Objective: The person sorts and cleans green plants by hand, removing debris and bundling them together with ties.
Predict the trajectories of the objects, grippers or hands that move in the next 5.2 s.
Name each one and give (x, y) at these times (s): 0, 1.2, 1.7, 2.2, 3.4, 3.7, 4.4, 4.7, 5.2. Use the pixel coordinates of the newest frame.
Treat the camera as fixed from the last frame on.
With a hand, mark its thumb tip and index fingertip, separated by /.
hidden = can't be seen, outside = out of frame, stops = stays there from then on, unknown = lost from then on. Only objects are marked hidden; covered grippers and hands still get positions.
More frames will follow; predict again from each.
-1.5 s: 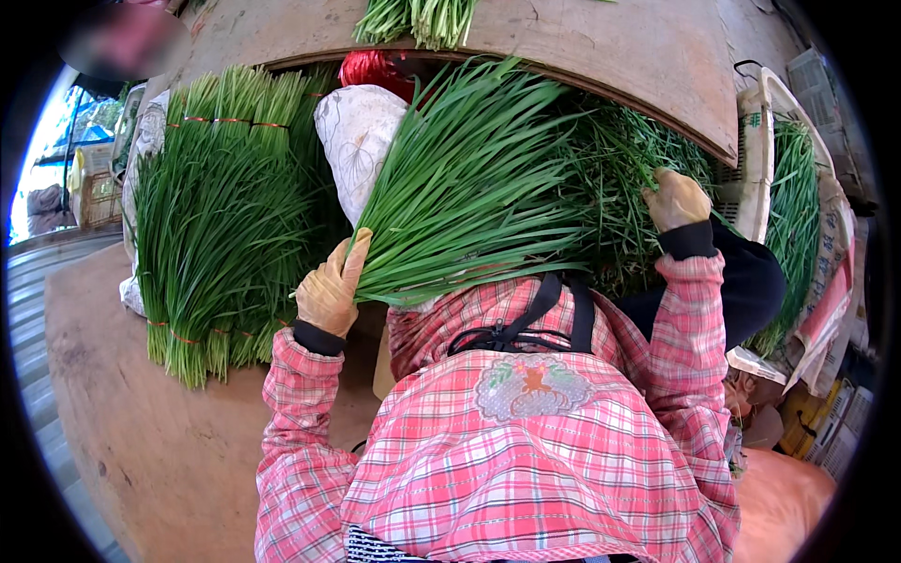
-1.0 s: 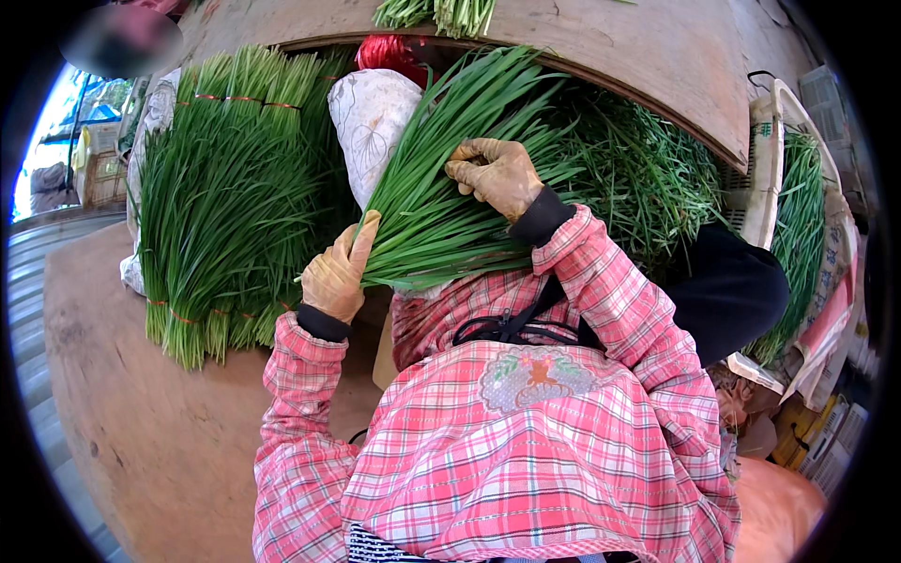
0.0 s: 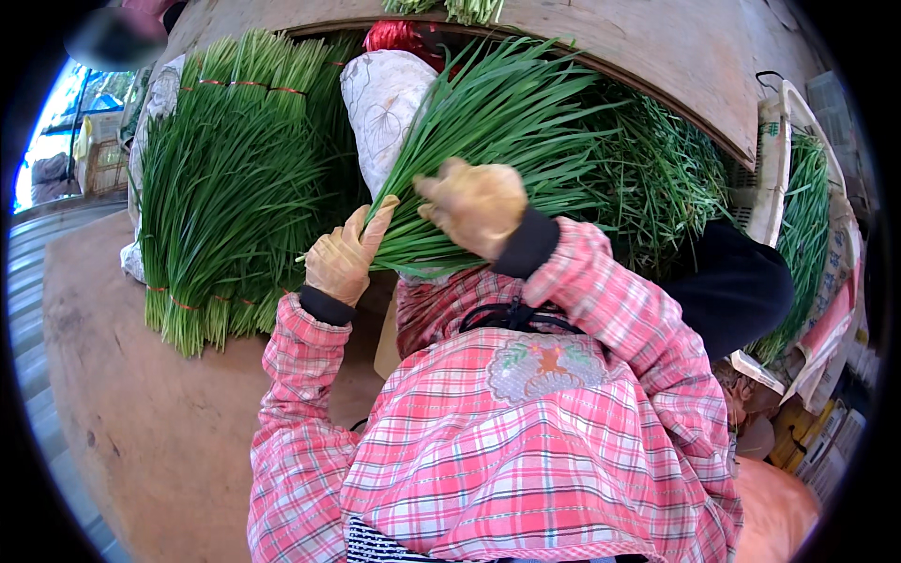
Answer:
fanned bunch of green chives: (472, 155) (481, 169) (472, 168) (476, 180) (457, 159) (456, 160) (462, 171) (450, 174) (441, 168)
left hand: (355, 245)/(387, 202) (363, 245)/(387, 208) (361, 244)/(387, 212) (360, 246)/(378, 218) (364, 249)/(358, 219) (364, 255)/(365, 219) (369, 250)/(367, 218) (355, 257)/(347, 228) (349, 255)/(343, 228)
right hand: (439, 202)/(439, 189) (579, 157)/(580, 151) (523, 163)/(523, 164) (570, 87)/(561, 91) (494, 227)/(489, 209) (518, 182)/(521, 180) (591, 124)/(585, 125) (655, 204)/(656, 195) (512, 254)/(513, 243)

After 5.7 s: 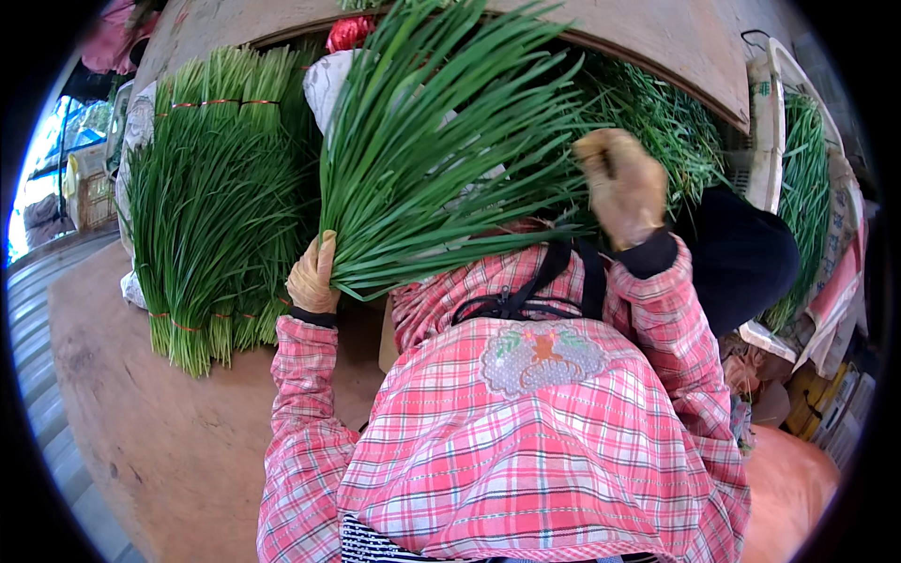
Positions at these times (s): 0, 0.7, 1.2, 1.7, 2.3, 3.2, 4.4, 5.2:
fanned bunch of green chives: (429, 162) (427, 174) (421, 178) (428, 171) (421, 174) (431, 162) hidden outside
left hand: (337, 261)/(330, 234) (332, 262)/(336, 233) (321, 259)/(336, 231) (317, 260)/(341, 230) (317, 260)/(330, 226) (323, 255)/(341, 227) unknown
right hand: (578, 155)/(582, 150) (465, 145)/(457, 137) (461, 70)/(443, 42) (510, 227)/(510, 218) (514, 293)/(505, 260) (401, 188)/(402, 172) (603, 191)/(614, 179) (577, 141)/(574, 126)

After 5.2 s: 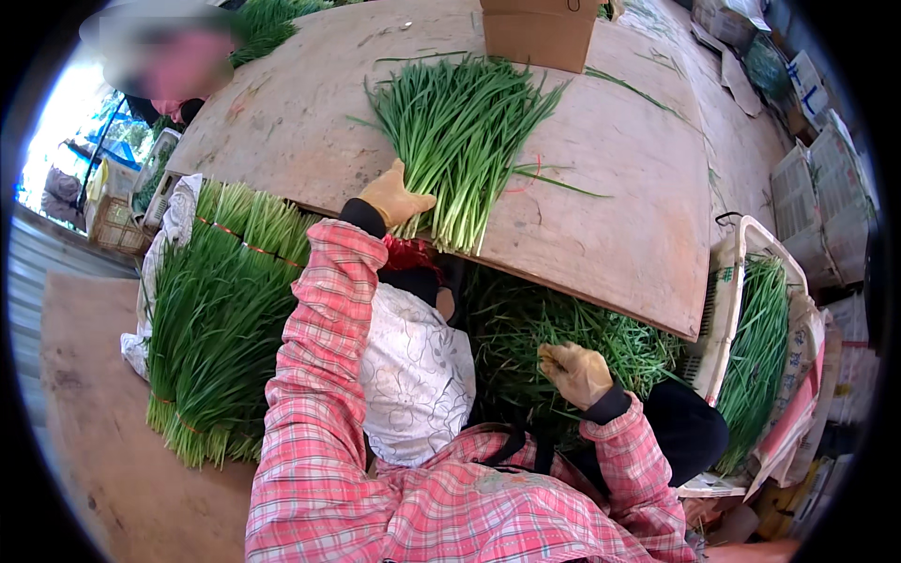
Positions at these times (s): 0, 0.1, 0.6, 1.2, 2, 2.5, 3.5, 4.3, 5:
left hand: (428, 198)/(396, 163) (425, 177)/(410, 164) (428, 179)/(414, 166) (439, 187)/(418, 167) (397, 167)/(396, 165) (413, 157)/(411, 155) (396, 163)/(401, 168) (402, 161)/(402, 164) (392, 165)/(397, 168)
right hand: (545, 368)/(546, 354) (537, 338)/(536, 323) (419, 297)/(412, 276) (400, 274)/(399, 223) (528, 274)/(524, 268) (519, 298)/(514, 290) (412, 308)/(404, 285) (396, 182)/(412, 175) (493, 223)/(488, 216)

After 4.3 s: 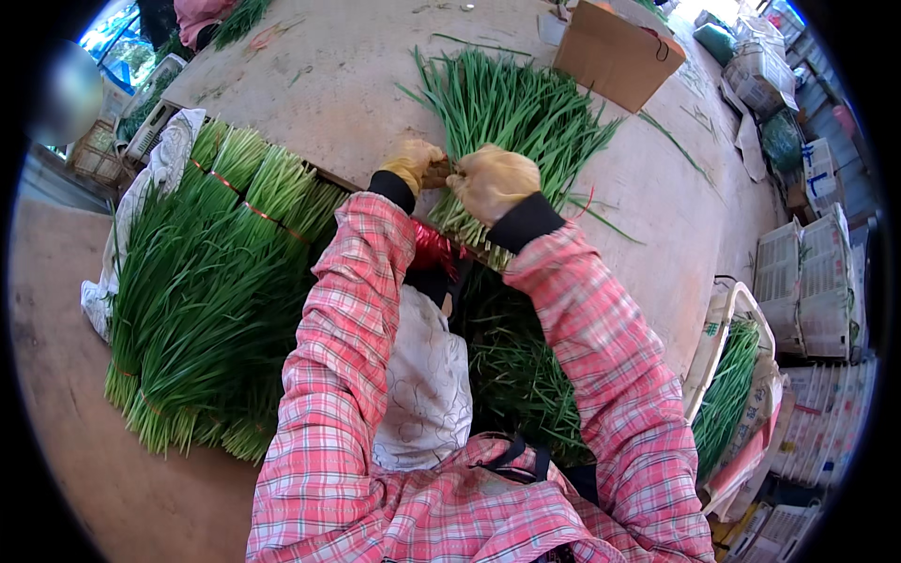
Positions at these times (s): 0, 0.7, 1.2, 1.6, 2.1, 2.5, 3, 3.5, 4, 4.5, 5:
bunch of untrimmed chives with pale stems: hidden hidden hidden hidden (735, 382) (734, 364) (727, 370) (728, 375) (726, 361) (730, 389) (716, 408)
left hand: (447, 151)/(447, 155) (433, 152)/(437, 157) (393, 145)/(394, 151) (513, 263)/(521, 251) (533, 412)/(540, 404) (514, 407)/(516, 398) (523, 404)/(526, 395) (532, 406)/(533, 396) (607, 414)/(611, 407) (725, 334)/(719, 341) (723, 339)/(725, 355)
right hand: (455, 180)/(470, 176) (561, 257)/(554, 247) (585, 399)/(583, 398) (706, 424)/(711, 420) (689, 409)/(704, 413) (701, 375)/(732, 382) (692, 395)/(714, 395) (690, 371)/(726, 364) (705, 375)/(723, 379) (703, 410)/(726, 404) (681, 421)/(722, 404)

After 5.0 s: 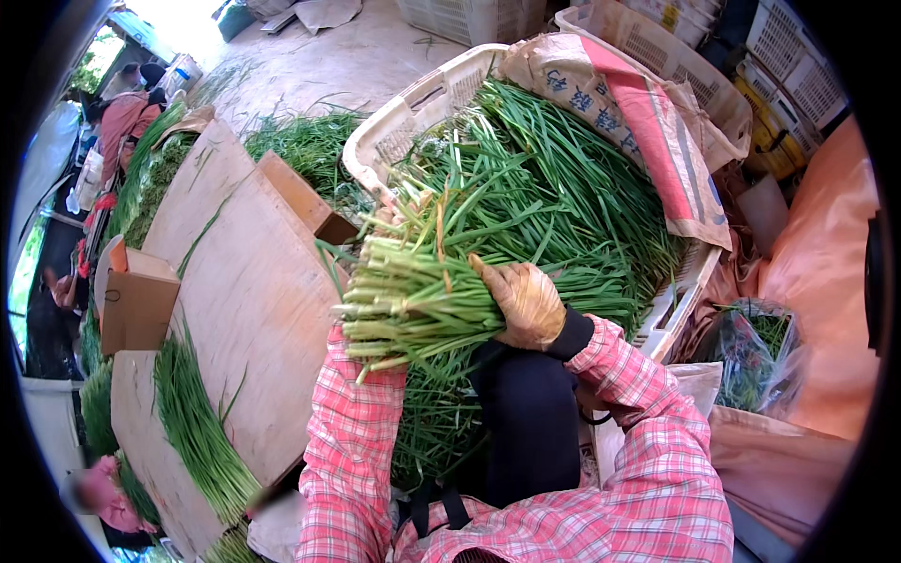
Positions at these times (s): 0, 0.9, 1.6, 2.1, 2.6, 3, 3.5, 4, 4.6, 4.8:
bunch of untrimmed chives with pale stems: (458, 293) (451, 285) (453, 318) (489, 323) (450, 367) (236, 361) (259, 379) (266, 393) (276, 383) (272, 386)
left hand: (385, 218)/(420, 203) (409, 215)/(427, 231) (349, 237)/(401, 213) (414, 266)/(436, 254) (388, 381)/(396, 330) (287, 421)/(274, 396) (285, 417)/(278, 396) (298, 426)/(283, 399) (324, 408)/(274, 388) (320, 401)/(266, 387)
right hand: (493, 319)/(477, 248) (474, 165)/(478, 154) (431, 261)/(421, 257) (482, 401)/(455, 407) (426, 407)/(417, 383) (321, 428)/(326, 399) (320, 359)/(348, 335) (361, 370)/(337, 324) (345, 372)/(341, 342) (353, 363)/(352, 353)

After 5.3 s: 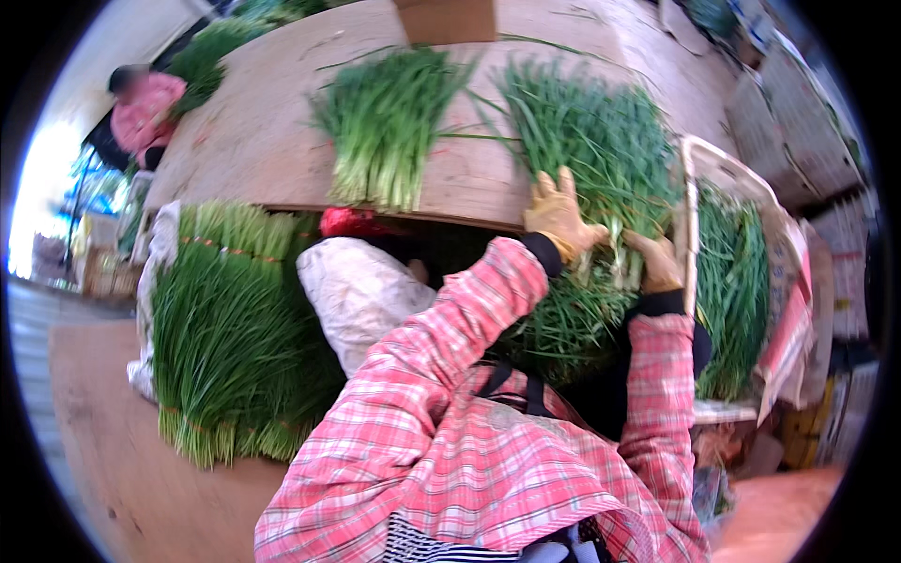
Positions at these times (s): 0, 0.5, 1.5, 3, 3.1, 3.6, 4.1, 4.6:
bunch of untrimmed chives with pale stems: (598, 162) (615, 188) (811, 210) (504, 79) (504, 84) (342, 174) (353, 290) (366, 312)
left hand: (597, 231)/(556, 167) (579, 228)/(550, 163) (554, 192)/(530, 131) (524, 108)/(521, 73) (531, 99)/(527, 74) (296, 71)/(326, 58) (243, 250)/(253, 235) (253, 273)/(262, 265)
right hand: (622, 235)/(622, 217) (634, 239)/(634, 238) (804, 243)/(792, 216) (529, 90)/(498, 68) (487, 98)/(490, 57) (450, 245)/(460, 197) (553, 347)/(554, 312) (538, 333)/(547, 326)

